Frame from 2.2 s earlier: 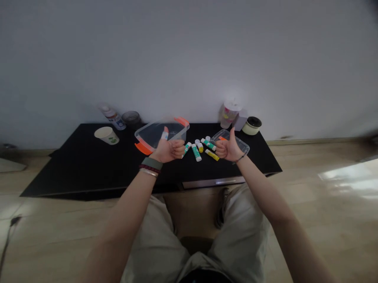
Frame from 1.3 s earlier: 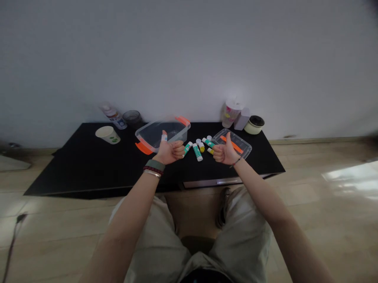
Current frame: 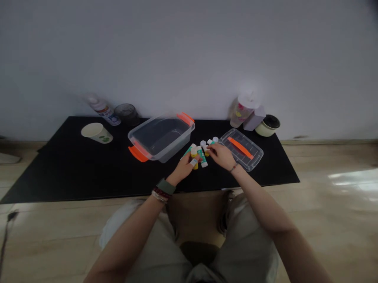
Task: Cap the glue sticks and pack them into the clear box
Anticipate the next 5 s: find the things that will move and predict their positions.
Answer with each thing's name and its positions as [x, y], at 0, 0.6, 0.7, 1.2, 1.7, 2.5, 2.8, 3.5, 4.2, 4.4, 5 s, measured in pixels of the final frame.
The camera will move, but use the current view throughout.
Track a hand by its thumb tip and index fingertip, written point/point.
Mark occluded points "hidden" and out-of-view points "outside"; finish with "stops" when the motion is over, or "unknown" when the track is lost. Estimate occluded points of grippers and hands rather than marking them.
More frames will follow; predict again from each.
yellow glue stick: [194, 158] [196, 159] [197, 159] [201, 162] [203, 164] [203, 166] [204, 166] [204, 166] [167, 137] [157, 137] hidden
yellow cap: [207, 153] [209, 151] [208, 156] [206, 158] [206, 161] [205, 161] [205, 163] [186, 148] [161, 130] [154, 128] hidden
left hand: [202, 156]/[200, 154] [202, 159]/[200, 159] [202, 161]/[201, 159] [204, 166]/[204, 161] [207, 164]/[206, 170] [206, 167]/[206, 168] [208, 166]/[207, 172] [207, 165]/[209, 168] [171, 139]/[162, 126] [161, 136]/[157, 121] [162, 145]/[158, 148]
right hand: [207, 152]/[205, 151] [208, 155]/[205, 150] [207, 159]/[202, 153] [204, 157]/[206, 154] [204, 155]/[209, 162] [207, 153]/[202, 149] [206, 154]/[203, 151] [205, 156]/[204, 158] [205, 158]/[203, 150] [202, 161]/[200, 152] [202, 161]/[201, 153]

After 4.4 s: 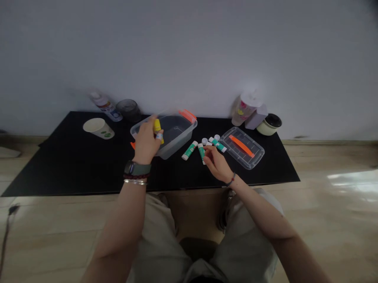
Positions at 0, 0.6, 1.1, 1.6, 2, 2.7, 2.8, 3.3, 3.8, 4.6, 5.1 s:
yellow glue stick: [159, 133] hidden hidden [164, 147] stops
yellow cap: [157, 124] hidden hidden [163, 143] stops
green glue stick: [202, 153] [202, 153] [202, 153] [203, 148] [195, 148] [197, 152] [198, 151] [198, 152] [200, 151] [207, 162] [206, 159]
white cap: [209, 145] [209, 145] [209, 145] [209, 145] [209, 145] [210, 152] [211, 150] [212, 148] [214, 145] [214, 155] hidden
left hand: [163, 132]/[159, 117] [163, 141]/[160, 145] [179, 131]/[182, 129] [199, 155]/[195, 159] [199, 152]/[198, 152] [199, 157]/[196, 151] [200, 155]/[197, 151] [201, 156]/[198, 151] [201, 155]/[199, 150] [210, 158]/[207, 166] [207, 161]/[208, 157]
right hand: [204, 158]/[202, 149] [204, 158]/[202, 150] [208, 151]/[210, 148] [201, 153]/[205, 146] [210, 146]/[209, 141] [210, 150]/[208, 146] [208, 151]/[208, 149] [217, 152]/[216, 151] [210, 147]/[211, 143] [211, 148]/[212, 153] [212, 146]/[209, 151]

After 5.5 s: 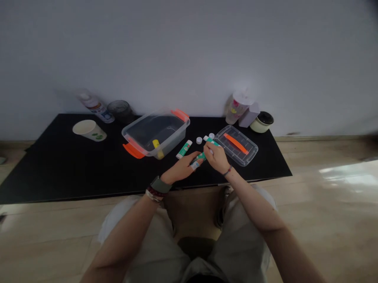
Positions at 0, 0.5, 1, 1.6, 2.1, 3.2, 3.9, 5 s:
green glue stick: [200, 159] [200, 160] [198, 159] [163, 121] [162, 137] [158, 143] stops
green glue stick: [212, 142] [212, 142] [212, 142] [212, 142] [212, 142] [212, 143] [203, 140] [193, 154]
white cap: hidden hidden hidden [154, 107] [161, 133] [155, 138] stops
left hand: [202, 160]/[203, 160] [201, 161]/[200, 165] [201, 163]/[202, 158] [164, 120]/[155, 103] [165, 139]/[162, 133] [189, 159]/[191, 156] [197, 151]/[199, 150] [195, 158]/[195, 155]
right hand: [204, 147]/[205, 154] [202, 149]/[203, 156] [200, 149]/[202, 153] [198, 156]/[197, 149] [199, 156]/[198, 150] [216, 148]/[218, 144] [205, 146]/[206, 147] [200, 148]/[199, 140]

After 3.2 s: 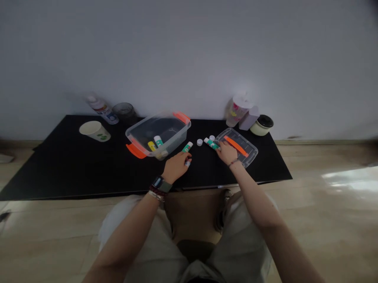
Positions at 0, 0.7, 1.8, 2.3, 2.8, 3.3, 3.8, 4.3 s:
green glue stick: [212, 145] [203, 141] [193, 155] [193, 154] [195, 164] [199, 159] stops
white cap: [200, 142] [200, 142] [202, 146] [205, 148] [203, 158] [204, 154] [203, 157] hidden
left hand: [189, 160]/[191, 158] [196, 152]/[199, 152] [195, 159]/[195, 156] [196, 158]/[195, 156] [199, 161]/[198, 168] [203, 159]/[202, 163] [202, 163]/[201, 162] [200, 162]/[198, 160]
right hand: [216, 149]/[218, 146] [205, 147]/[206, 149] [200, 150]/[199, 142] [202, 152]/[200, 147] [201, 153]/[202, 156] [203, 146]/[205, 155] stops

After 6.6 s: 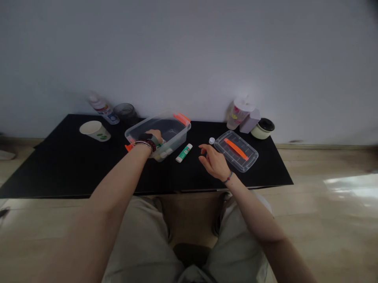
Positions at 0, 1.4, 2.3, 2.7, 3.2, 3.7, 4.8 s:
green glue stick: [184, 153] [193, 152] [191, 156] [196, 159] [196, 160] [195, 160] [198, 164]
white cap: [211, 141] [211, 141] [203, 149] [204, 153] [203, 155] hidden hidden
left hand: [167, 144]/[160, 140] [193, 157]/[192, 148] [193, 161]/[195, 152] [201, 160]/[200, 163] [203, 161]/[201, 166] [202, 162]/[201, 164] [205, 165]/[203, 170]
right hand: [200, 157]/[197, 148] [216, 141]/[218, 134] [201, 155]/[200, 147] [204, 151]/[201, 147] [203, 148]/[205, 156] [201, 147]/[202, 158] [198, 154]/[202, 160]

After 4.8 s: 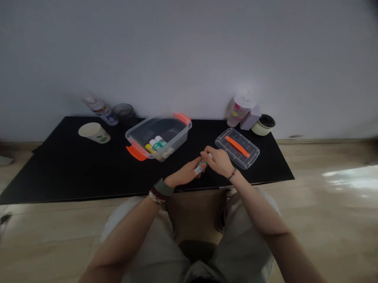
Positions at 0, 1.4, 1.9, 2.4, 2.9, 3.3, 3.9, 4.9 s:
yellow glue stick: [150, 149] [150, 149] hidden hidden hidden [152, 145] [183, 151] [183, 154]
yellow cap: [148, 147] [148, 147] hidden hidden hidden [152, 144] [183, 148] [183, 148]
green glue stick: [156, 146] hidden hidden hidden hidden [158, 143] [189, 152] [189, 154]
green glue stick: [162, 143] hidden hidden hidden hidden [165, 141] [196, 153] [204, 155]
green glue stick: [202, 164] [181, 135] [170, 133] [164, 142] [169, 140] [174, 138] [203, 152] [213, 152]
white cap: [152, 142] [152, 142] hidden hidden hidden [157, 141] [189, 147] [189, 147]
white cap: [158, 139] hidden hidden hidden hidden [163, 138] [196, 146] [203, 148]
white cap: hidden [180, 122] [169, 126] [170, 129] [170, 132] [171, 134] [202, 146] [212, 146]
clear box with orange latches: [159, 138] [159, 138] [159, 138] [159, 138] [159, 138] [164, 137] [198, 147] [200, 147]
left hand: [208, 164]/[206, 168] [184, 134]/[181, 130] [173, 134]/[171, 123] [171, 140]/[163, 136] [174, 136]/[171, 131] [164, 152]/[170, 144] [186, 165]/[197, 163] [168, 147]/[170, 139]
right hand: [201, 153]/[204, 158] [213, 145]/[210, 146] [210, 147]/[210, 148] [209, 147]/[209, 149] [210, 147]/[211, 149] [217, 143]/[218, 147] [225, 137]/[228, 143] [240, 151]/[241, 146]

